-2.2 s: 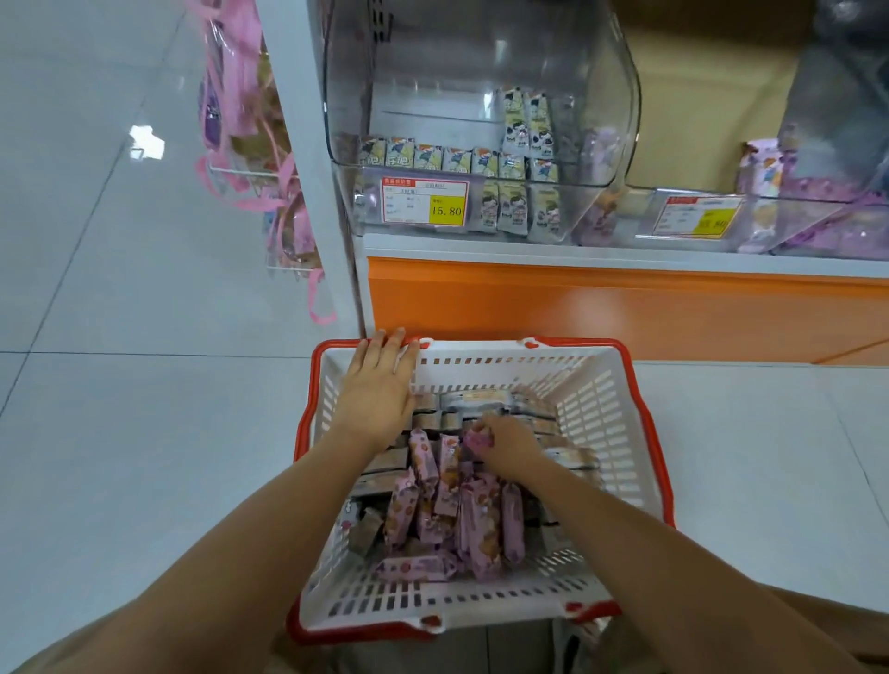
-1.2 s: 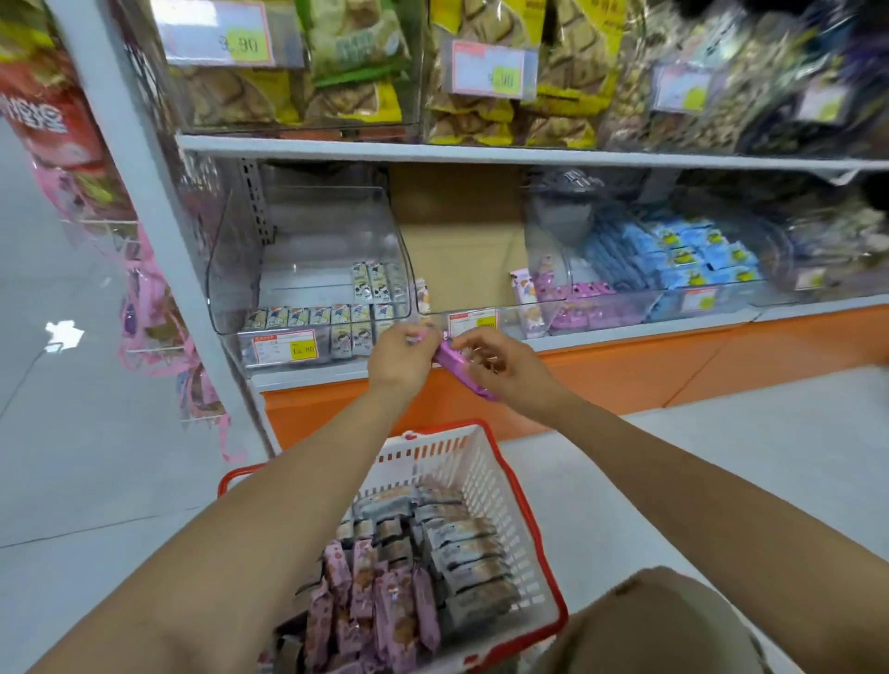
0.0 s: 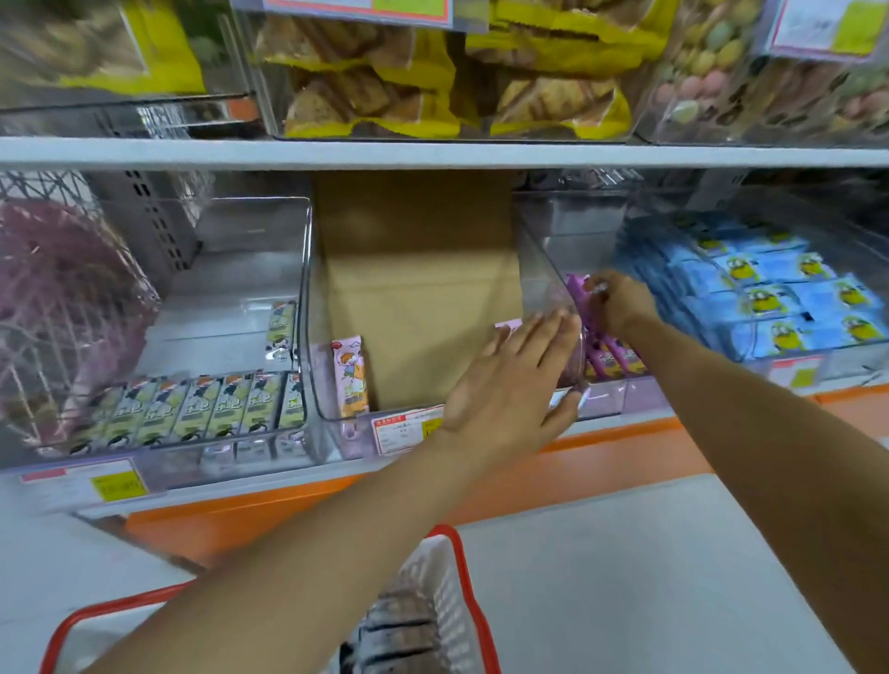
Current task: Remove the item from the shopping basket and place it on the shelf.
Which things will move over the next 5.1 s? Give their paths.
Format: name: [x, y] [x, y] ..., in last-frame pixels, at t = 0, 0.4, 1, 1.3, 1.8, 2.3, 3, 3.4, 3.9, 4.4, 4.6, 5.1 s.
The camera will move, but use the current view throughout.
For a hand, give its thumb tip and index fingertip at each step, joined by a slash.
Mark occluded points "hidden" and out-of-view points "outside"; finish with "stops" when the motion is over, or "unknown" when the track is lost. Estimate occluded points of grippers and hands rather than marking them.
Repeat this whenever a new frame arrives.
magenta snack packet: [583, 299] [586, 305] [590, 328] hidden hidden hidden hidden hidden hidden hidden hidden hidden
light pink snack packet: outside outside outside outside outside outside [251, 651] [333, 419] [385, 354] [371, 375] stops
left hand: [577, 384]/[566, 319] [578, 388]/[566, 318] [458, 450]/[474, 388] [304, 513]/[335, 435] [128, 659]/[152, 582] [147, 656]/[153, 579] [158, 614]/[181, 549] [226, 504]/[254, 421] [288, 478]/[290, 393] [288, 474]/[295, 392] [279, 477]/[291, 395] [155, 631]/[192, 549]
right hand: [597, 296]/[586, 289] [589, 314]/[585, 303] [597, 303]/[573, 300] [431, 406]/[400, 399] [235, 630]/[223, 625] outside [259, 658]/[245, 632] [359, 425]/[331, 402] [387, 360]/[379, 310] [384, 373]/[381, 345] [389, 362]/[378, 336] [221, 540]/[219, 545]

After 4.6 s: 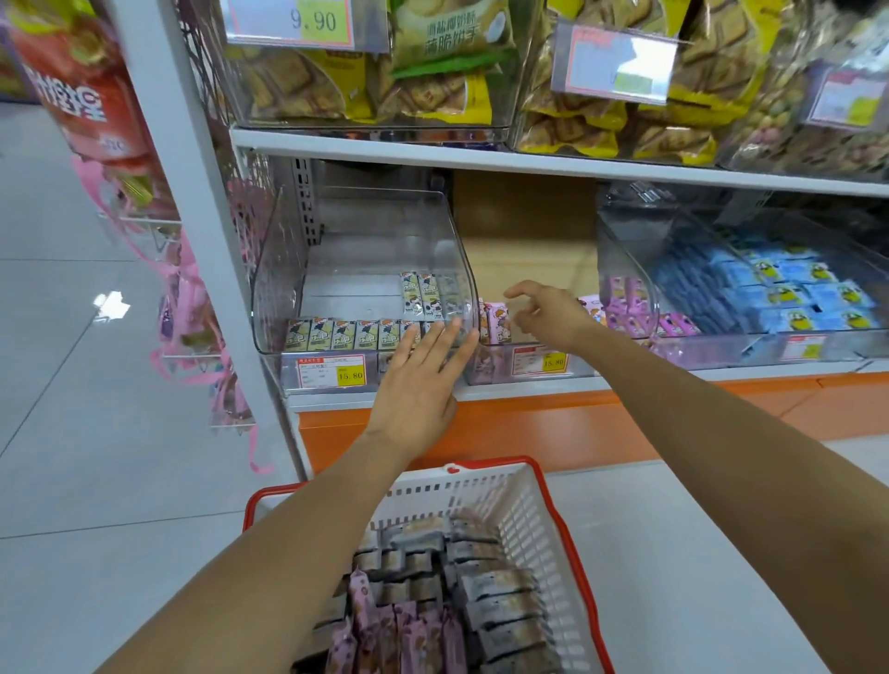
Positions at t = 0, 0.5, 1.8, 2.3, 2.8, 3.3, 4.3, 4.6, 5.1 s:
light pink snack packet: [361, 598] [361, 598] [375, 554] [422, 467] [514, 356] [542, 293] [518, 322] stops
left hand: [451, 381]/[473, 320] [371, 473]/[389, 425] [324, 514]/[317, 465] [416, 432]/[409, 437] [490, 329]/[483, 311] [472, 369]/[477, 304] [442, 399]/[461, 341] [369, 458]/[376, 424] [311, 515]/[311, 461]
right hand: [517, 312]/[505, 295] [422, 413]/[418, 418] [375, 556]/[374, 549] [432, 479]/[434, 457] [534, 375]/[527, 351] [547, 301]/[548, 278] [514, 313]/[504, 315] [409, 406]/[409, 417] [356, 564]/[352, 558]

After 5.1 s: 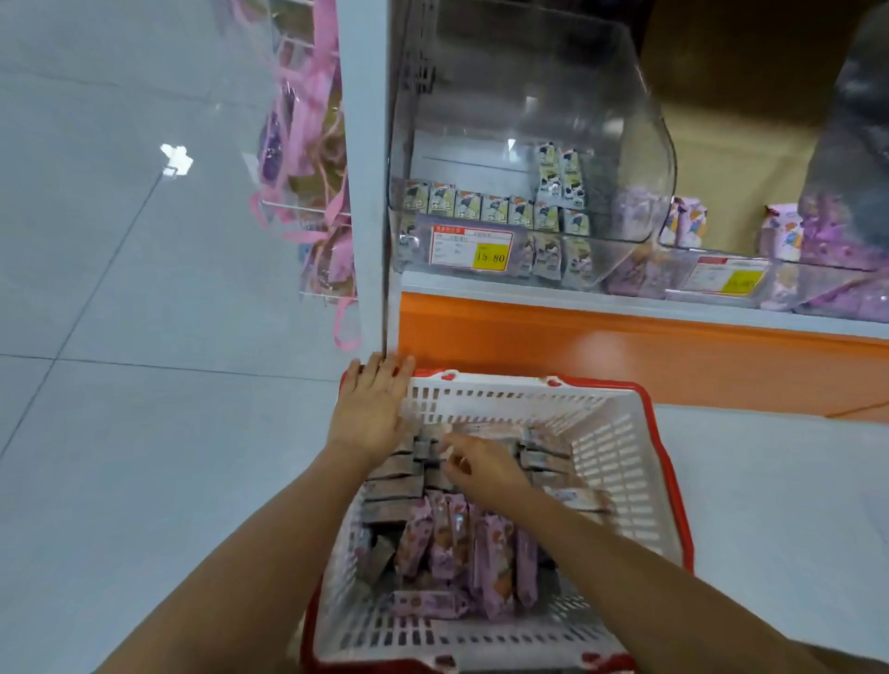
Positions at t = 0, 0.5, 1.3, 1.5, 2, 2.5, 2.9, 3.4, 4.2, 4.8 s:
light pink snack packet: [414, 538] [415, 536] [554, 369] [622, 337] [812, 204] [723, 217] [716, 230] stops
light pink snack packet: hidden hidden hidden hidden hidden hidden hidden [479, 541] [479, 541] [487, 504]
left hand: [404, 402]/[408, 347] [406, 407]/[408, 350] [550, 360]/[552, 380] [624, 340]/[611, 352] [689, 256]/[705, 180] [639, 281]/[674, 190] [639, 281]/[683, 189] [541, 330]/[586, 264] [423, 409]/[424, 351] [432, 409]/[427, 351]
right hand: [444, 456]/[438, 449] [416, 513]/[417, 504] [590, 336]/[595, 308] [618, 354]/[640, 310] [803, 232]/[835, 182] [727, 226]/[738, 202] [734, 223]/[717, 233] [683, 236]/[666, 230] [485, 469]/[487, 465] [480, 488]/[489, 463]

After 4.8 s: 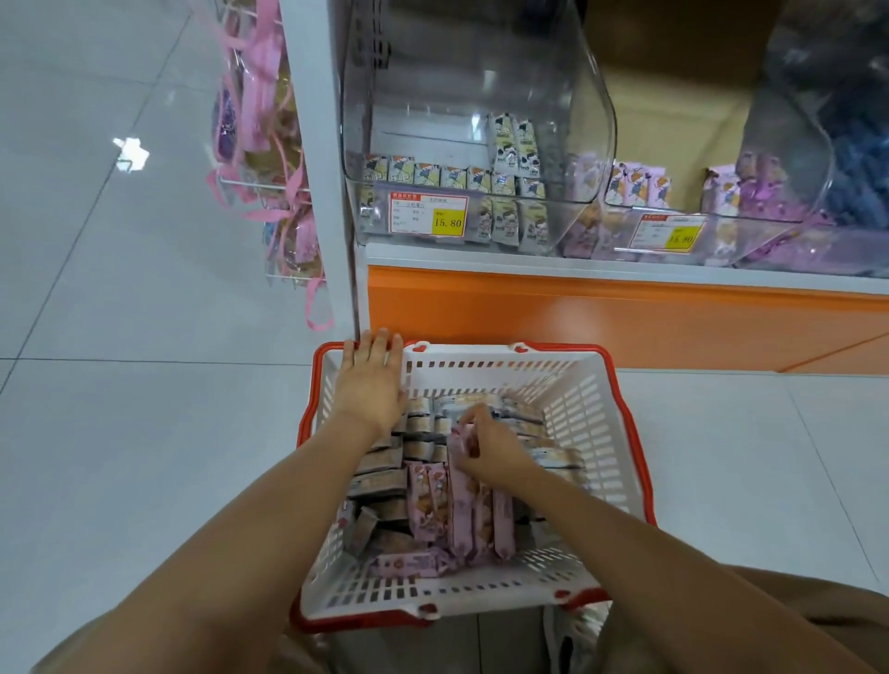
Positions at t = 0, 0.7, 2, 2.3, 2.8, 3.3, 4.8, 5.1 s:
light pink snack packet: [463, 466] [744, 191] [686, 196] [689, 195] stops
light pink snack packet: [411, 563] [411, 563] [411, 563] [411, 563] [411, 563] [411, 563] [564, 319] [696, 235]
left hand: [405, 379]/[397, 324] [574, 257]/[624, 165] [567, 255]/[610, 161] [560, 264]/[601, 178] [448, 359]/[460, 299] [412, 386]/[420, 323] [554, 321]/[555, 338] [613, 259]/[636, 223]
right hand: [455, 451]/[462, 427] [747, 188]/[782, 147] [717, 177]/[697, 168] [700, 167]/[681, 158] [524, 353]/[520, 353] [455, 471]/[457, 450] [577, 296]/[596, 281] [698, 227]/[727, 201]

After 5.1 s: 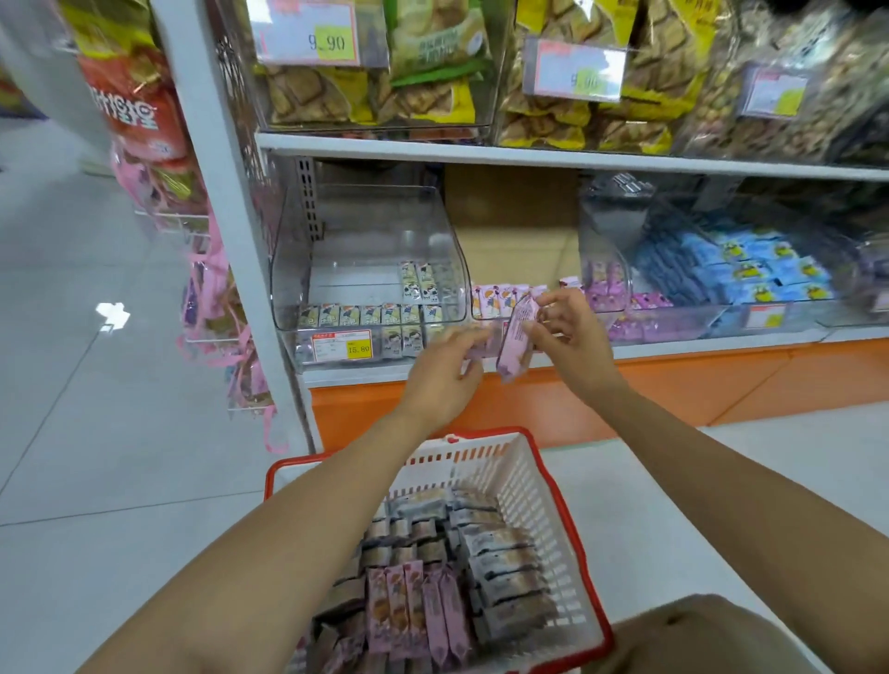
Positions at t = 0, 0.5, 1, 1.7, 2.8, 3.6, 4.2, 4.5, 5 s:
light pink snack packet: [517, 335] [572, 263] [561, 300] stops
light pink snack packet: [415, 605] [415, 605] [415, 605] [415, 605] [413, 596] [407, 572] [424, 431] [463, 375] [529, 260]
left hand: [478, 357]/[490, 330] [474, 338]/[477, 284] [471, 341]/[475, 284] [398, 413]/[412, 376] [339, 502]/[327, 441] [342, 502]/[328, 441] [426, 397]/[424, 424] [458, 344]/[451, 376] [470, 331]/[469, 271]
right hand: [528, 328]/[539, 309] [575, 253]/[585, 238] [572, 287]/[568, 300] [451, 349]/[461, 364] [400, 583]/[405, 565] [399, 560]/[396, 544] [423, 424]/[410, 388] [462, 389]/[461, 350] [531, 279]/[539, 257]

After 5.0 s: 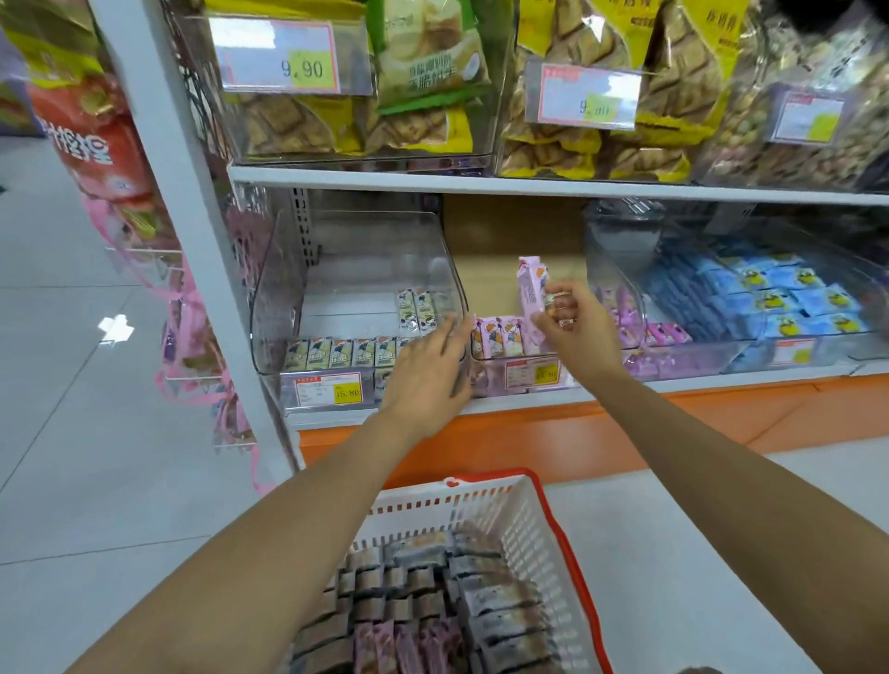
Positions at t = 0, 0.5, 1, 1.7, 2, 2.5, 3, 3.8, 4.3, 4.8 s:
light pink snack packet: [533, 296] [567, 277] [573, 277] [569, 276] [574, 284] stops
light pink snack packet: hidden hidden hidden hidden hidden outside outside [405, 569] [463, 466] [565, 289]
left hand: [469, 373]/[468, 308] [482, 355]/[465, 292] [483, 356]/[462, 295] [480, 354]/[466, 296] [464, 402]/[466, 338] [370, 512]/[376, 459] [353, 541]/[354, 482] [385, 511]/[386, 518] [459, 416]/[453, 457] [484, 349]/[478, 306]
right hand: [536, 316]/[545, 292] [569, 285]/[579, 270] [582, 295]/[591, 279] [573, 284]/[575, 278] [533, 308]/[527, 303] [432, 486]/[431, 491] [431, 631]/[436, 615] [403, 541]/[408, 518] [473, 464]/[474, 430] [569, 314]/[577, 294]

